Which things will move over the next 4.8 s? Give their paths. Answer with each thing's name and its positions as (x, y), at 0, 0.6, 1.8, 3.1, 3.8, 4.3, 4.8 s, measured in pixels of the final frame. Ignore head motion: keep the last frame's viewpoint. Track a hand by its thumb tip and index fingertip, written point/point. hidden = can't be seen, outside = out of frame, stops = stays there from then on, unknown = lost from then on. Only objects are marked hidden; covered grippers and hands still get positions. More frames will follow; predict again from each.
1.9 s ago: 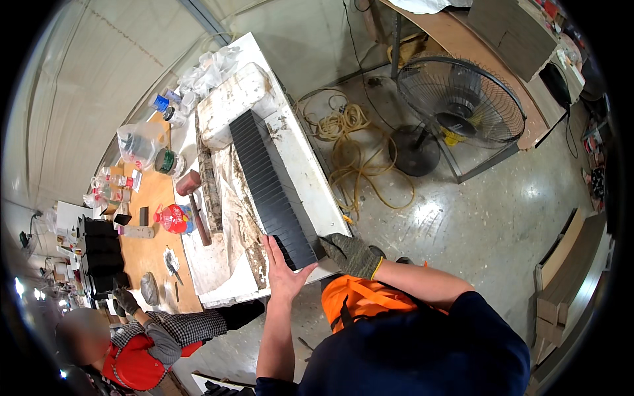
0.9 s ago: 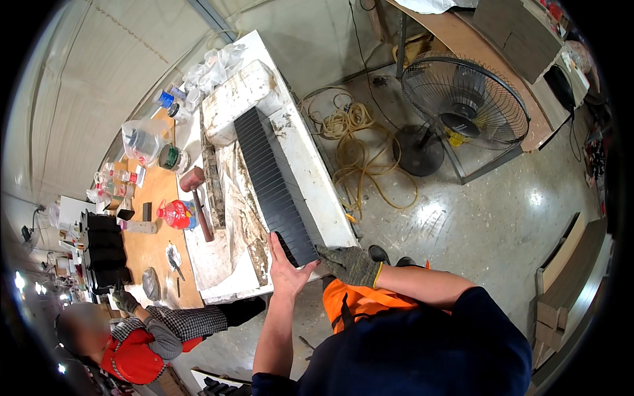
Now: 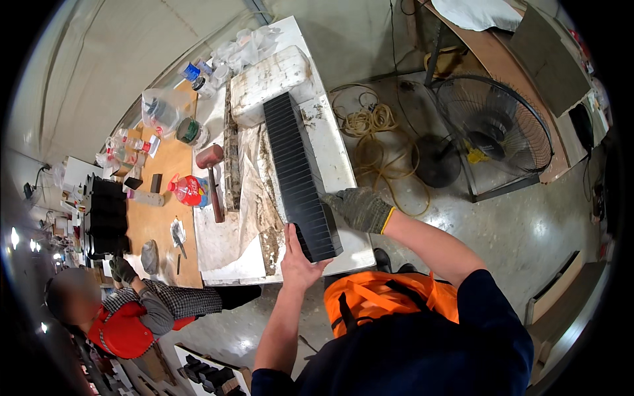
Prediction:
small flat black scraper blade: (325, 197) hidden (332, 203) hidden (325, 215) (327, 209) (329, 204)
right hand: (341, 212)/(325, 198) (346, 264)/(323, 255) (339, 214)/(335, 204) (348, 269)/(332, 256) (337, 236)/(322, 221) (346, 254)/(329, 243) (350, 209)/(334, 195)

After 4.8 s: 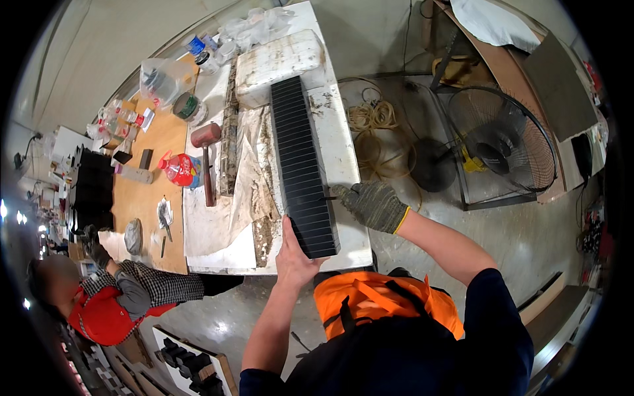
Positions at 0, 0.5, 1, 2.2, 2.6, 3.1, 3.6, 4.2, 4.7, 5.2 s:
small flat black scraper blade: (331, 198) hidden hidden (322, 202) (324, 198) (323, 199) (325, 199) (330, 215) stops
left hand: (326, 256)/(283, 219) (325, 257)/(281, 220) (327, 257)/(281, 220) (321, 259)/(280, 218) (320, 260)/(279, 218) (320, 259)/(280, 217) (314, 261)/(277, 215) (315, 259)/(282, 213) (313, 258)/(280, 212) (309, 258)/(288, 214)
right hand: (352, 205)/(337, 190) (363, 259)/(344, 254) (352, 256)/(331, 241) (331, 214)/(328, 202) (324, 210)/(323, 201) (321, 212)/(321, 202) (321, 212)/(322, 199) (323, 230)/(323, 212) (322, 227)/(322, 212) (323, 232)/(323, 219)

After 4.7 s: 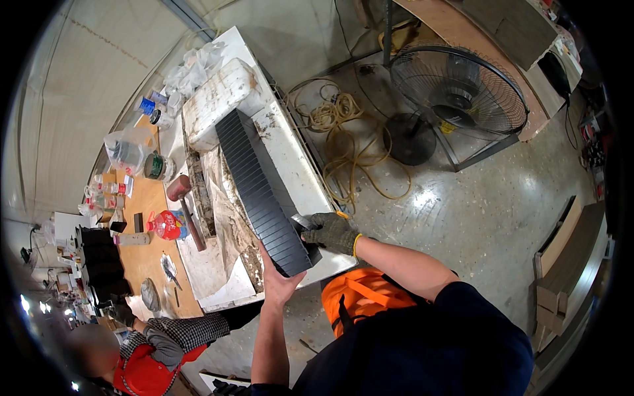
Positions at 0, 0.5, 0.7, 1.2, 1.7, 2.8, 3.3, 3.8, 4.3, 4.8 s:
small flat black scraper blade: (303, 222) (306, 225) (304, 229) (297, 215) (296, 208) (299, 212) (301, 220) (307, 218) (306, 206) (296, 193)
right hand: (302, 241)/(300, 226) (304, 245)/(303, 232) (304, 250)/(305, 237) (292, 223)/(299, 229) (291, 213)/(296, 222) (293, 224)/(297, 225) (299, 241)/(299, 232) (300, 238)/(306, 233) (294, 223)/(303, 224) (283, 212)/(296, 210)

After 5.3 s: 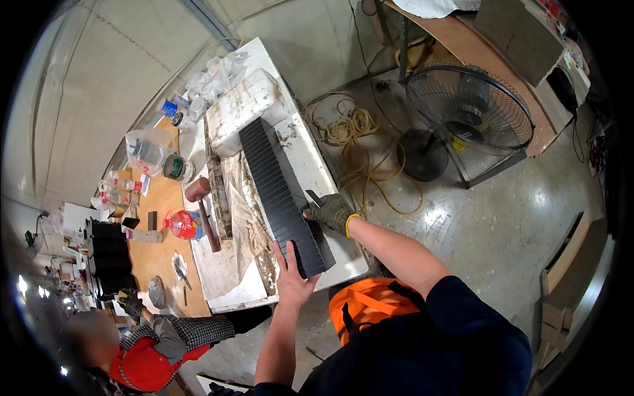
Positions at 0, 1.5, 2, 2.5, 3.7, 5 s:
small flat black scraper blade: (314, 198) (322, 198) (330, 196) (311, 206) stops
left hand: (317, 275)/(287, 242) (321, 276)/(289, 241) (324, 273)/(277, 243) (292, 240)/(269, 235) (293, 239)/(274, 230) (308, 257)/(276, 238)
right hand: (301, 217)/(315, 214) (310, 203)/(319, 210) (321, 200)/(327, 202) (317, 225)/(320, 207) (307, 256)/(317, 218) (315, 282)/(327, 227)

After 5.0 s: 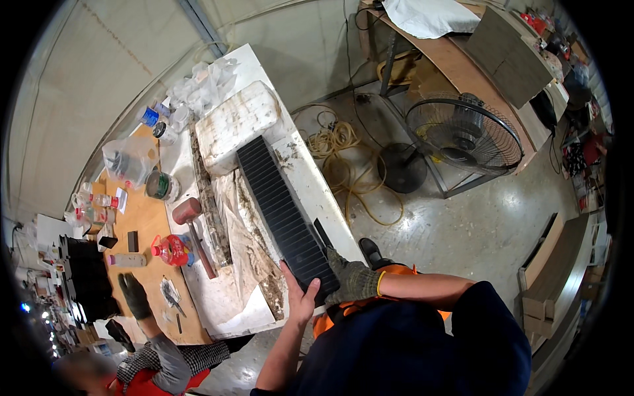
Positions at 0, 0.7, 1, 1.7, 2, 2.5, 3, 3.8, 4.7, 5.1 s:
left hand: (317, 280)/(280, 262) (333, 302)/(291, 275) (333, 301)/(292, 275) (331, 300)/(287, 275) (333, 302)/(291, 276) (330, 304)/(291, 278) (329, 304)/(291, 278) (323, 309)/(294, 291) (321, 312)/(301, 295) (319, 310)/(301, 295)
right hand: (328, 304)/(332, 249) (343, 301)/(341, 261) (345, 299)/(342, 261) (340, 299)/(336, 257) (336, 302)/(335, 258) (341, 301)/(349, 280) (340, 299)/(349, 279) (342, 301)/(354, 288) stops

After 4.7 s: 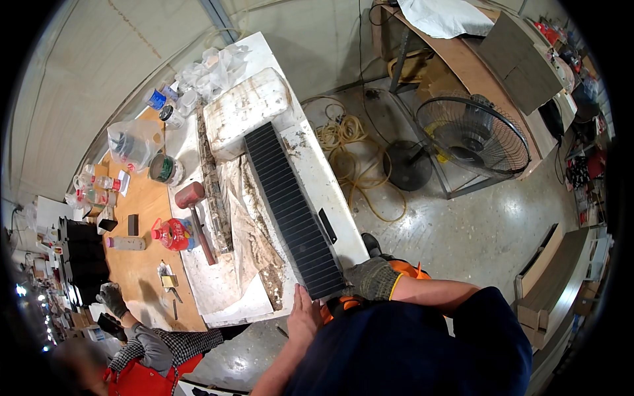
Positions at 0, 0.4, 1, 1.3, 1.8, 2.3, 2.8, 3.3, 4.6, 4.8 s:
small flat black scraper blade: (327, 226) (327, 226) (327, 226) (327, 226) (327, 226) (327, 226) (339, 185) (335, 254) (319, 218) (317, 213)
left hand: (320, 304)/(301, 286) (318, 303)/(301, 287) (317, 303)/(286, 284) (341, 307)/(328, 293) (326, 287)/(316, 286) (325, 272)/(314, 271) (321, 274)/(311, 270) (332, 294)/(294, 269) stops
right hand: (342, 294)/(353, 280) (341, 294)/(350, 279) (353, 281)/(359, 266) (337, 222)/(348, 199) (330, 223)/(338, 205) (326, 230)/(339, 193) (338, 194)/(340, 191) (346, 254)/(337, 248) (329, 253)/(322, 252) (323, 235)/(323, 231)

